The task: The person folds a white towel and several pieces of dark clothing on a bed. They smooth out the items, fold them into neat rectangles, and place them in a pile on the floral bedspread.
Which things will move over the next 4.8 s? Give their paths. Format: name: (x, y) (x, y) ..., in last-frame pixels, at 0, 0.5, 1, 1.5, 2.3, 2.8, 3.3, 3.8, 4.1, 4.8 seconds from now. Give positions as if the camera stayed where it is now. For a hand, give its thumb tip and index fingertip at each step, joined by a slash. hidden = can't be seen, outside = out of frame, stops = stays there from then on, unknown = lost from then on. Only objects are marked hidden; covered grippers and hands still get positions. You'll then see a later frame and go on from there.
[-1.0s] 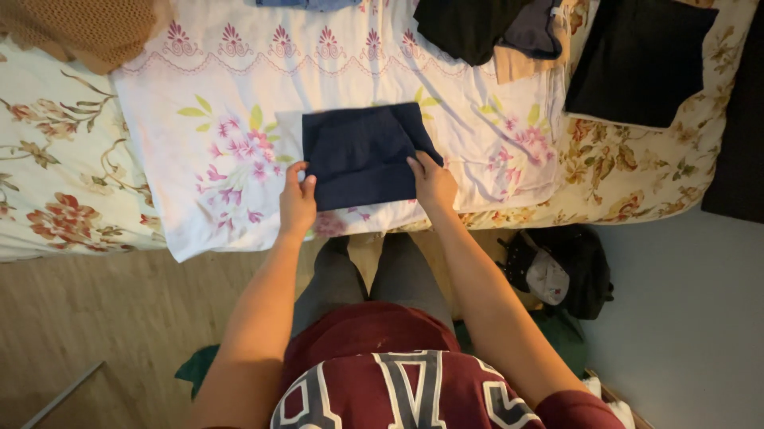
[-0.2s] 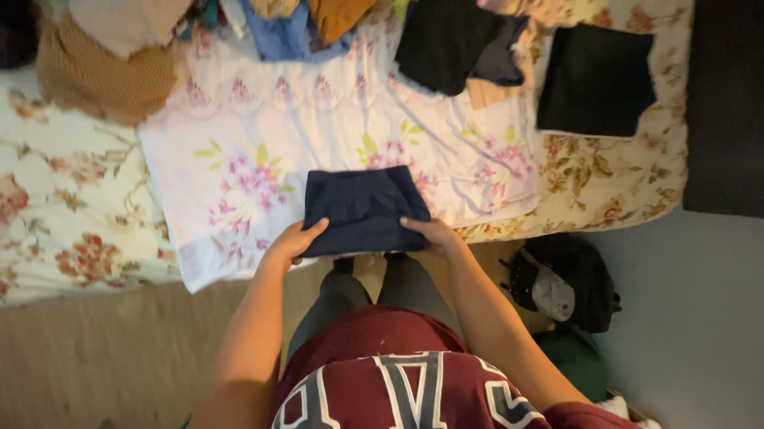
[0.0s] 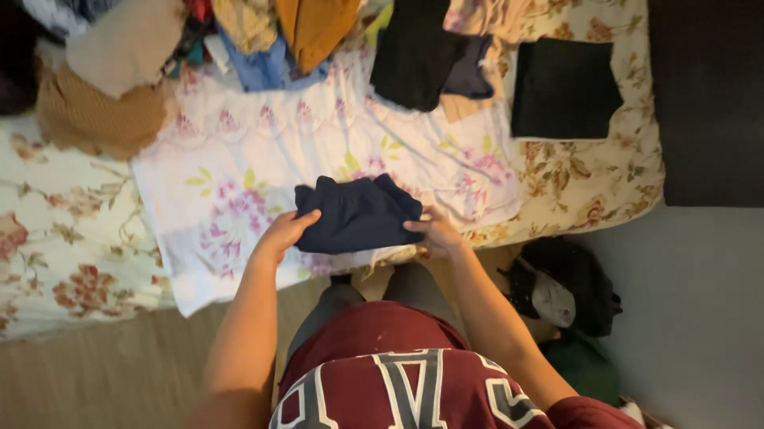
folded navy garment: (358, 216) (560, 78) (564, 94) stops
small black garment: (414, 60) (414, 60) (414, 60) (414, 60) (412, 32) (398, 124) (348, 143) (349, 183) (345, 170) (343, 101)
left hand: (320, 210)/(309, 215) (529, 76)/(512, 57) (534, 92)/(511, 74) (538, 106)/(544, 92) (392, 43)/(387, 34) (355, 91)/(380, 92) (288, 120)/(298, 97) (297, 173)/(296, 150) (304, 174)/(302, 152) (281, 111)/(283, 106)
right hand: (404, 221)/(417, 209) (607, 107)/(618, 82) (600, 116)/(608, 111) (573, 118)/(586, 97) (509, 136)/(510, 114) (412, 140)/(429, 96) (395, 152)/(394, 143) (391, 171)/(386, 156) (387, 161)/(382, 155) (347, 84)/(349, 79)

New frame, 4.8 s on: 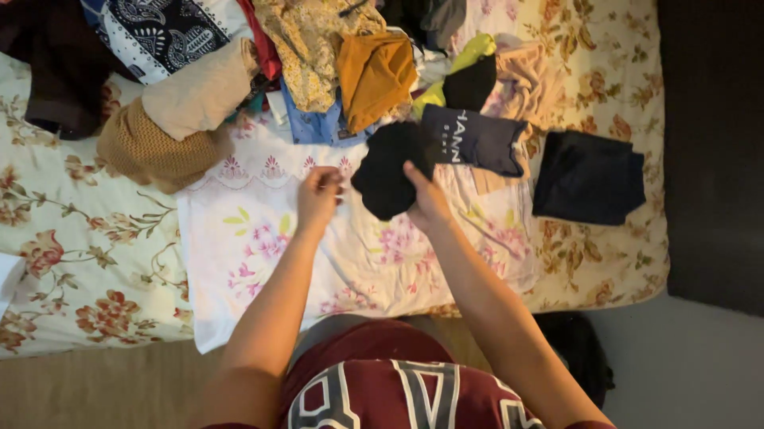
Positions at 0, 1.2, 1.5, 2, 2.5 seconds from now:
small black garment: (392, 169) (416, 92) stops
left hand: (339, 178)/(341, 173) (396, 6)/outside (400, 1)/outside outside outside
right hand: (405, 164)/(405, 157) (433, 57)/(436, 35) (425, 26)/outside outside outside

